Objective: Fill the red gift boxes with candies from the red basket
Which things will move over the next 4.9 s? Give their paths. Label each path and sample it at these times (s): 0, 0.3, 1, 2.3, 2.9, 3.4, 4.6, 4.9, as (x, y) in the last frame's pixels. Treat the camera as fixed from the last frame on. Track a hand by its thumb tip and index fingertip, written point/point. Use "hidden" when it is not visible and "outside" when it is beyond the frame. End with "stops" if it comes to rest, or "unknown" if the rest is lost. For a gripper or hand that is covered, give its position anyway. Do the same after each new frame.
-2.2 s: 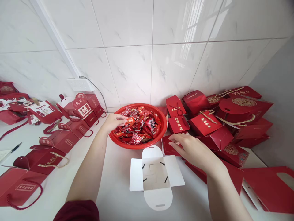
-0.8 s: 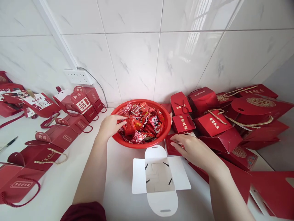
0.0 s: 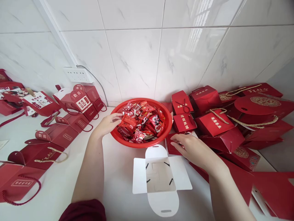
square red candy packet with white round emblem: hidden hidden hidden hidden hidden hidden (135, 123) (160, 173)
left hand: (124, 121)/(124, 115) (127, 127)/(125, 128) (122, 123)/(125, 122) (128, 124)/(127, 124) (125, 113)/(123, 113) (133, 129)/(133, 125) (131, 118)/(128, 123) (150, 150)/(153, 150)

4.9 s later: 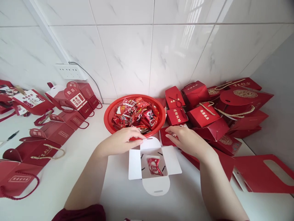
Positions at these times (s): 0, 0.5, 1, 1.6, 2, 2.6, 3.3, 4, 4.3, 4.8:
pale green and red wrapped snack bar: hidden (142, 129) (132, 118) (130, 115) stops
left hand: (142, 141)/(146, 141) (137, 133)/(132, 123) (128, 119)/(123, 112) (129, 120)/(130, 118) (127, 123)/(130, 119) (128, 122)/(130, 119) stops
right hand: (169, 134)/(166, 135) (170, 138)/(167, 140) (170, 137)/(168, 138) (159, 137)/(156, 139) (132, 132)/(135, 134) (133, 138)/(133, 135) (140, 132)/(134, 129) (149, 155)/(143, 150) (143, 129)/(146, 135) (147, 127)/(142, 130)

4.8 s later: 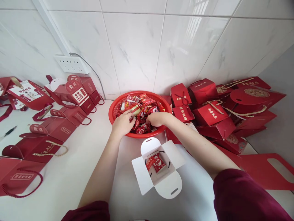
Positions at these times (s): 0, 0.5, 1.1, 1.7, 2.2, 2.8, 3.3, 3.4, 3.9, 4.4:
small red gift box with white interior and cord handles: (158, 166) (158, 166) (158, 166) (158, 166) (160, 169) (159, 166) (160, 166) (160, 165) (157, 165) (135, 166)
small dark red wrapped candy: hidden (144, 125) (157, 147) (160, 179) (160, 179) hidden hidden hidden hidden hidden
left hand: (135, 119)/(136, 116) (135, 119)/(135, 117) (135, 118)/(136, 116) (133, 145)/(138, 144) (150, 169)/(154, 153) (155, 160)/(156, 152) (160, 174)/(163, 155) (161, 173)/(164, 154) (169, 176)/(164, 150) (150, 177)/(147, 166)
right hand: (153, 124)/(147, 127) (147, 128)/(146, 128) (166, 151)/(164, 151) (195, 165)/(193, 165) (177, 193)/(181, 168) (171, 170)/(172, 154) (168, 169)/(166, 151) (167, 172)/(168, 151) (180, 170)/(177, 152) (181, 168)/(183, 151)

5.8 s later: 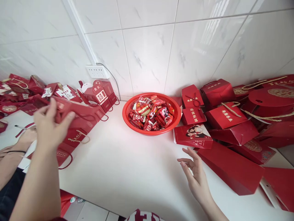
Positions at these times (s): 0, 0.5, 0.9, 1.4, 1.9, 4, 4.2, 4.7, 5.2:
small red gift box with white interior and cord handles: (65, 114) (83, 98) (87, 99) hidden hidden (116, 135) (116, 135) (116, 135) (101, 119)
left hand: (70, 108)/(46, 94) (88, 95)/(74, 92) (91, 96)/(78, 93) unknown
right hand: (183, 162)/(187, 149) (179, 161)/(182, 149) (179, 161)/(181, 150) (179, 161)/(181, 150) (178, 162)/(177, 152) (178, 162)/(176, 153) (178, 162)/(175, 153) stops

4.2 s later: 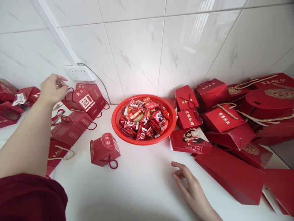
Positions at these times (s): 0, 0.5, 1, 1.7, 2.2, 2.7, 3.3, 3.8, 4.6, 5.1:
small red gift box with white interior and cord handles: (104, 150) (104, 150) (86, 132) (64, 111) (85, 129) (55, 122) (50, 116) (52, 119) (57, 124) (51, 126)
left hand: (69, 86)/(65, 82) (100, 162)/(106, 137) unknown
right hand: (177, 176)/(173, 165) (177, 177)/(173, 166) (177, 179)/(173, 167) (177, 179)/(173, 169) (173, 186)/(166, 176) (172, 188)/(164, 179) (172, 186)/(164, 178) (173, 187)/(164, 179) (174, 187)/(166, 179) (176, 189)/(168, 180)

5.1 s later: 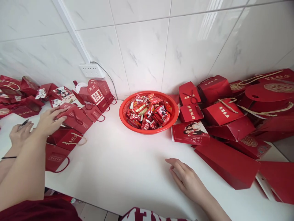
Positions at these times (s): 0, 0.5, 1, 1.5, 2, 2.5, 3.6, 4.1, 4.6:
small red gift box with white interior and cord handles: (70, 115) (83, 113) hidden hidden hidden hidden hidden hidden hidden
red gift box with wedding couple picture: (191, 133) (191, 133) (191, 133) (191, 133) (198, 127) (192, 72) (181, 92) stops
plain red tapered gift box: (228, 162) (228, 162) (228, 162) (228, 162) (228, 162) (228, 162) (228, 162) (174, 151) (157, 149)
red gift box with gold floral lettering: hidden hidden outside outside (258, 74) stops
red cartoon gift box with pale pink top: hidden hidden outside outside outside outside outside (202, 182) (197, 179)
left hand: (69, 115)/(67, 109) (122, 137)/(130, 124) (150, 152)/(155, 147) (172, 146)/(177, 139) (178, 131)/(176, 131) (182, 87)/(176, 85) (168, 143)/(175, 140) (167, 148)/(164, 136) (153, 159)/(145, 140)
right hand: (175, 171)/(168, 163) (212, 158)/(208, 147) outside outside outside outside (287, 177)/outside (211, 192)/(197, 184) (218, 179)/(217, 166)

